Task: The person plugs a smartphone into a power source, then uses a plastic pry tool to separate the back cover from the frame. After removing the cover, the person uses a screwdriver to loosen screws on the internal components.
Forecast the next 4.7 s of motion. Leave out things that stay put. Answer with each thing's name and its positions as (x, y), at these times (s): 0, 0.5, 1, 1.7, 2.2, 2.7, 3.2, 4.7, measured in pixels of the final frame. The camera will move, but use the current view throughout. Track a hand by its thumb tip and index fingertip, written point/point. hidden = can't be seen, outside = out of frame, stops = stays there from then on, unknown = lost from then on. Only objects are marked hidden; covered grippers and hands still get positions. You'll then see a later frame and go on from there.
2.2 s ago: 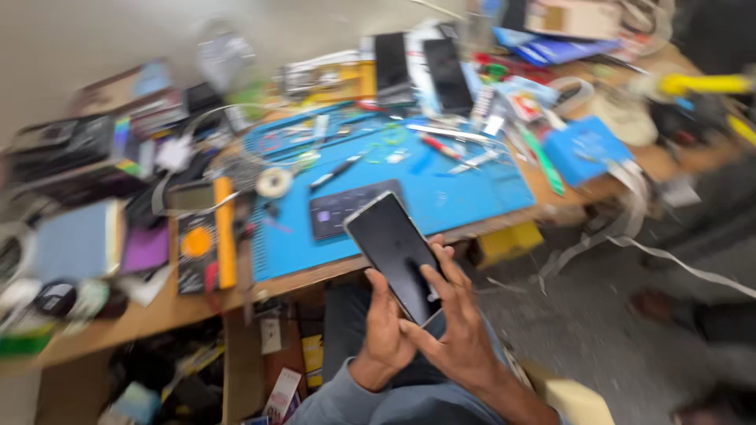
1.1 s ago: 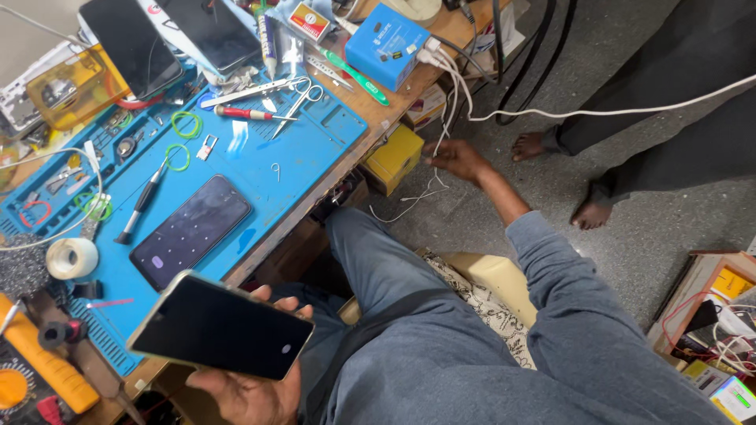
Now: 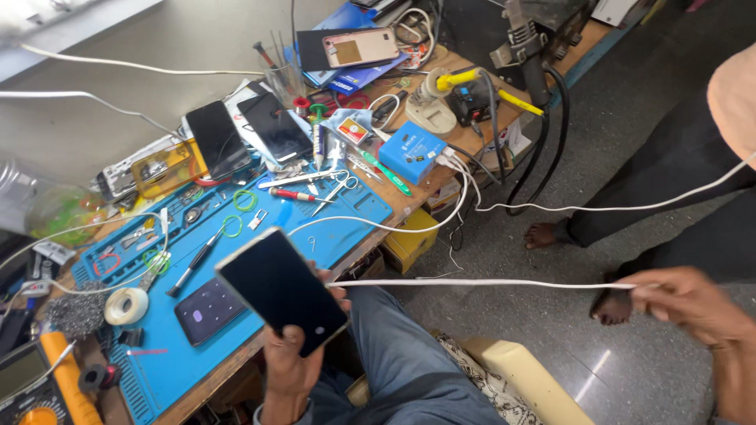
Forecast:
black smartphone with pale gold edge: (281, 290) (368, 367) (294, 252) (310, 258) (286, 301) (306, 334) (324, 336) (415, 308)
white charging cable: (461, 282) (441, 297) (376, 346) (407, 305) (471, 316) hidden hidden hidden
white charging cable: hidden hidden hidden hidden hidden (460, 221) (457, 243) (446, 250)
left hand: (294, 330)/(309, 270) (363, 401)/(387, 376) (260, 272)/(307, 225) (271, 276)/(315, 232) (264, 326)/(294, 270) (292, 362)/(319, 310) (318, 363)/(344, 316) (413, 351)/(435, 291)

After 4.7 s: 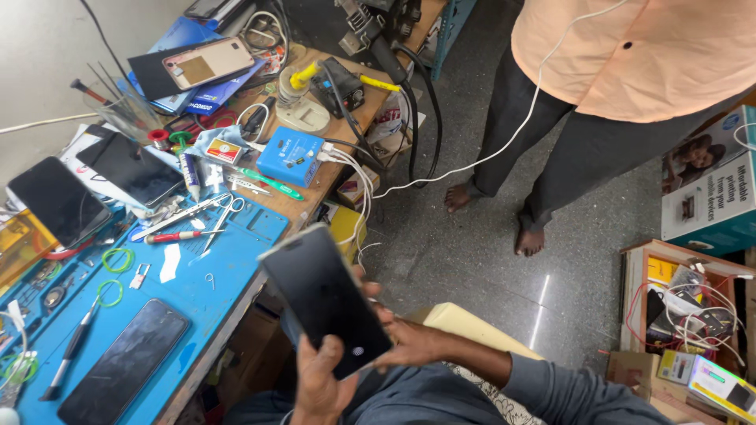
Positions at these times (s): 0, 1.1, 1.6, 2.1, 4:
black smartphone with pale gold edge: (325, 301) (330, 367) (196, 315) (219, 287) (207, 113)
dark blue smartphone: (124, 361) (124, 361) (124, 361) (124, 361) (141, 348)
white charging cable: (357, 236) (420, 287) (353, 302) (304, 275) (293, 235)
left hand: (328, 343)/(345, 278) (339, 382)/(344, 364) (178, 351)/(214, 275) (177, 314)/(220, 254) (147, 393)/(66, 384)
right hand: (373, 364)/(365, 344) (532, 135)/(526, 114) (375, 223)/(363, 215) (307, 294)/(304, 295) (207, 119)/(215, 121)

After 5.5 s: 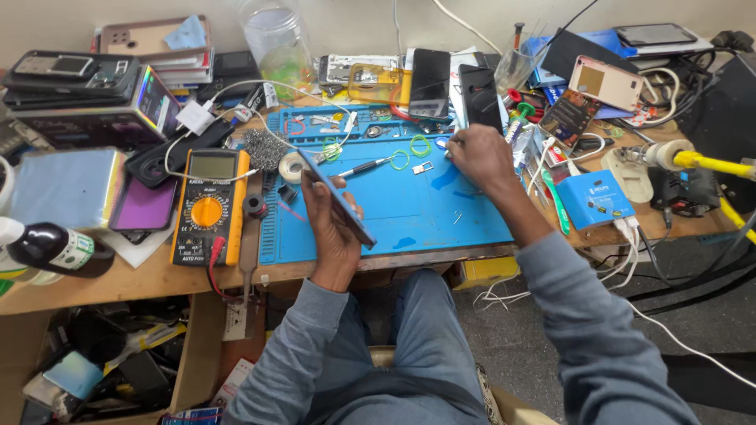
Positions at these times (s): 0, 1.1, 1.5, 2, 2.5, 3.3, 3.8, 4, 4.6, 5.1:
dark blue smartphone: (337, 198) (346, 193) (348, 195) (350, 194) (350, 193) (353, 193) (358, 194) stops
blue plastic pry pick: hidden (431, 155) (432, 149) (434, 141) (428, 169) (416, 223) (424, 221) (418, 227) stops
left hand: (317, 189)/(313, 166) (336, 182)/(313, 162) (338, 180)/(314, 159) (341, 181)/(316, 159) (340, 179)/(312, 158) (355, 184)/(312, 163) (368, 184)/(329, 161) (369, 184)/(328, 164) stops
right hand: (447, 145)/(453, 140) (431, 159)/(439, 148) (432, 160)/(435, 148) (435, 153)/(437, 142) (438, 132)/(448, 134) (430, 219)/(422, 219) (424, 226)/(424, 214) (420, 231)/(422, 224) stops

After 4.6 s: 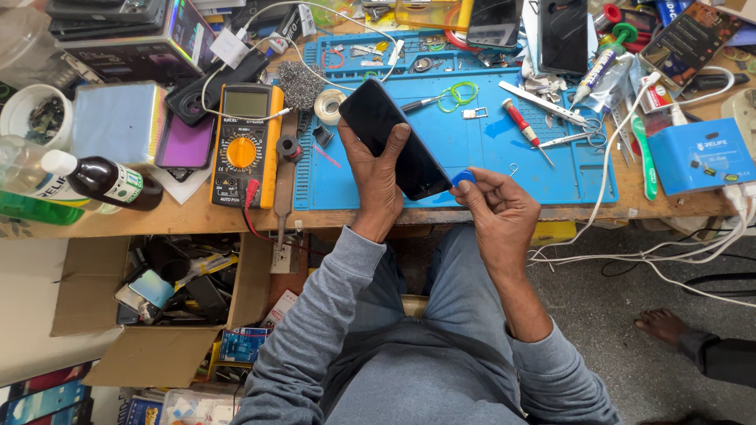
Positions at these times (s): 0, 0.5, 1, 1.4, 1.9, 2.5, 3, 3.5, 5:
dark blue smartphone: (395, 139) (395, 140) (397, 140) (396, 139) (401, 138) (434, 139) (448, 149) (459, 155) (465, 164)
blue plastic pry pick: (463, 178) (460, 176) (455, 170) (451, 162) (430, 117) (479, 89) (501, 106) (541, 105) (508, 106)
left hand: (405, 130)/(362, 102) (407, 132)/(359, 104) (411, 135)/(361, 103) (410, 132)/(364, 104) (423, 134)/(364, 99) (460, 147)/(415, 97) (466, 144)/(445, 107) (473, 145)/(460, 126) (481, 158)/(473, 140)
right hand: (464, 183)/(469, 171) (459, 182)/(466, 170) (453, 174)/(460, 162) (449, 168)/(457, 155) (430, 123)/(438, 110) (475, 96)/(486, 85) (505, 110)/(513, 96) (541, 107)/(554, 96) (518, 110)/(523, 98)

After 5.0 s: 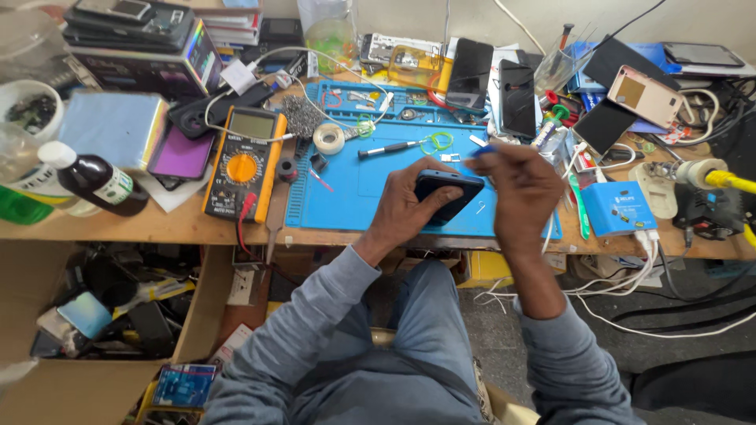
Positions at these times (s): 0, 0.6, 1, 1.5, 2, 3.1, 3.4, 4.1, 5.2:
dark blue smartphone: (446, 196) (447, 193) (449, 192) (449, 190) (450, 189) (426, 183) (418, 189) (417, 191) (401, 190)
blue plastic pry pick: (483, 152) (496, 176) (492, 175) (487, 168) (478, 167) (479, 172) (466, 184) (458, 176) (391, 179)
left hand: (460, 192)/(453, 177) (459, 183)/(451, 172) (461, 184)/(451, 172) (463, 181)/(455, 168) (467, 180)/(460, 167) (425, 195)/(440, 159) (412, 202)/(428, 173) (411, 203)/(430, 172) (392, 201)/(394, 184)
right hand: (491, 156)/(495, 147) (499, 179)/(504, 172) (492, 178)/(502, 173) (490, 171)/(496, 163) (481, 168)/(486, 160) (477, 174)/(485, 171) (463, 183)/(470, 184) (457, 181)/(465, 178) (393, 181)/(396, 176)

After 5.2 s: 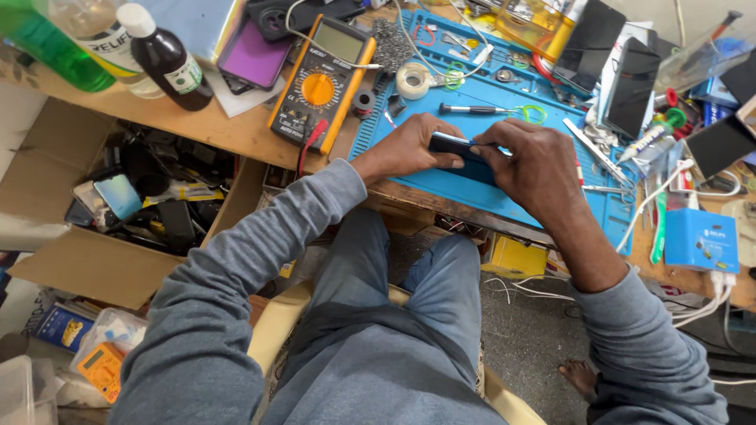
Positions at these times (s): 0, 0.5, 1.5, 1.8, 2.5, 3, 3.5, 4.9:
dark blue smartphone: (472, 159) (455, 148) (524, 170) (510, 151) (499, 143) (510, 147) (516, 152) (523, 154)
blue plastic pry pick: (474, 145) (440, 135) (582, 143) (579, 158) (539, 142) (559, 133) (572, 134) (554, 123)
left hand: (460, 169)/(467, 151) (460, 166)/(464, 156) (530, 183)/(545, 154) (525, 151)/(532, 129) (513, 143)/(518, 119) (527, 149)/(531, 123) (531, 155)/(538, 130) (548, 147)/(546, 135)
right hand: (475, 148)/(481, 143) (449, 140)/(450, 135) (575, 145)/(580, 140) (578, 162)/(576, 155) (537, 145)/(539, 139) (559, 134)/(557, 129) (565, 134)/(577, 129) (555, 130)/(562, 120)

